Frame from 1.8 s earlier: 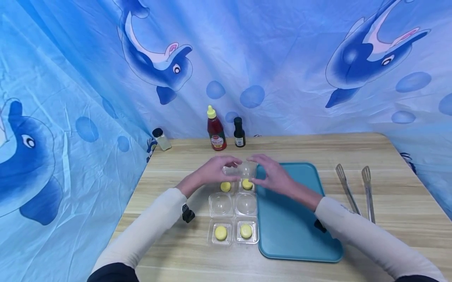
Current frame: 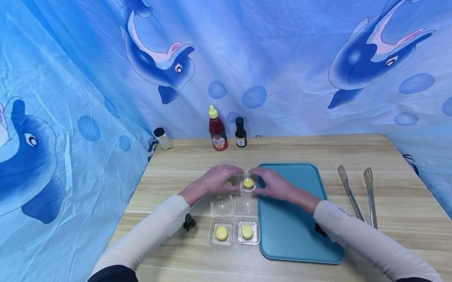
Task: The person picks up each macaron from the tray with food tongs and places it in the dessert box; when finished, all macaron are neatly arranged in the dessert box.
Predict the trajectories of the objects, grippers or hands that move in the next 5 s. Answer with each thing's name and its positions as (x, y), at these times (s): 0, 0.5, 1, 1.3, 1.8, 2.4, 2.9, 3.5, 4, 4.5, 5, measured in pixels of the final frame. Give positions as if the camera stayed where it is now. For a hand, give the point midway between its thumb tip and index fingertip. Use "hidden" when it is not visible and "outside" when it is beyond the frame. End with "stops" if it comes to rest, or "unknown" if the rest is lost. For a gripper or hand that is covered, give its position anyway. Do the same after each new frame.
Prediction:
left hand: (238, 183) (238, 183) (238, 183) (235, 176) (217, 157) (212, 166) (214, 165) (214, 158) (216, 161) (217, 157) (218, 162)
right hand: (247, 183) (247, 184) (247, 183) (248, 178) (241, 165) (231, 164) (228, 164) (227, 157) (229, 154) (231, 155) (229, 162)

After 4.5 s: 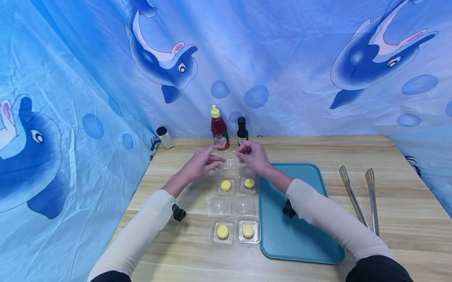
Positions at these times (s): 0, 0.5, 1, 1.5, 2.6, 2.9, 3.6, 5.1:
clear plastic dome lid: (228, 160) (226, 163) (226, 165) (226, 172) (226, 180) (226, 181) (224, 183) (227, 180)
left hand: (219, 156) (220, 161) (217, 163) (219, 172) (219, 180) stops
right hand: (233, 154) (230, 162) (227, 166) (224, 173) (224, 182) stops

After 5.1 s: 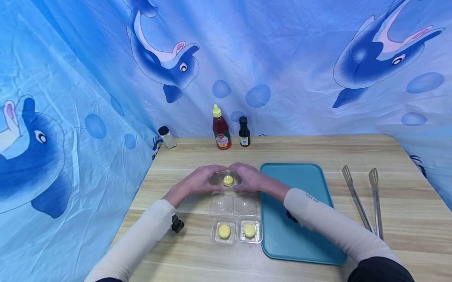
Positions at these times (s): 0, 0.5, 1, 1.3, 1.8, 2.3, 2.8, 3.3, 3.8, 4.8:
left hand: (220, 180) (222, 179) (223, 175) (229, 189) (232, 206) (234, 206) (235, 205) (235, 200) (238, 198) (240, 203)
right hand: (226, 180) (228, 179) (235, 179) (241, 190) (247, 204) (248, 205) (248, 205) (250, 194) (255, 196) (254, 206)

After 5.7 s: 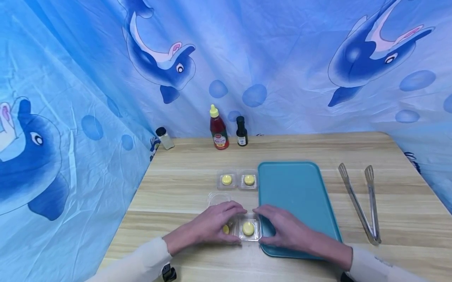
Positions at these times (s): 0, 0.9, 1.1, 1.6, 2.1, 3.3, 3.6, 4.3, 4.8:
left hand: (240, 230) (240, 231) (241, 231) (240, 231) (232, 213) (209, 199) (208, 200) (210, 193) (210, 193)
right hand: (253, 228) (251, 230) (251, 230) (251, 231) (248, 217) (225, 203) (223, 202) (225, 189) (227, 189)

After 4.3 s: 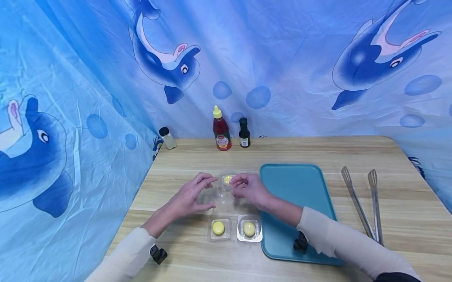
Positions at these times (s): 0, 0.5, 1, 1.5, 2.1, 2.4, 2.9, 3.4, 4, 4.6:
clear plastic dome lid: (222, 196) (224, 195) (224, 195) (223, 194) (221, 210) (219, 222) (219, 226) (219, 227) (224, 226) (224, 226)
left hand: (212, 194) (212, 194) (210, 191) (212, 194) (211, 215) (211, 226) (211, 231) (211, 232) (215, 229) (216, 228)
right hand: (227, 190) (229, 190) (229, 192) (221, 193) (221, 213) (220, 224) (219, 231) (220, 232) (231, 226) (241, 214)

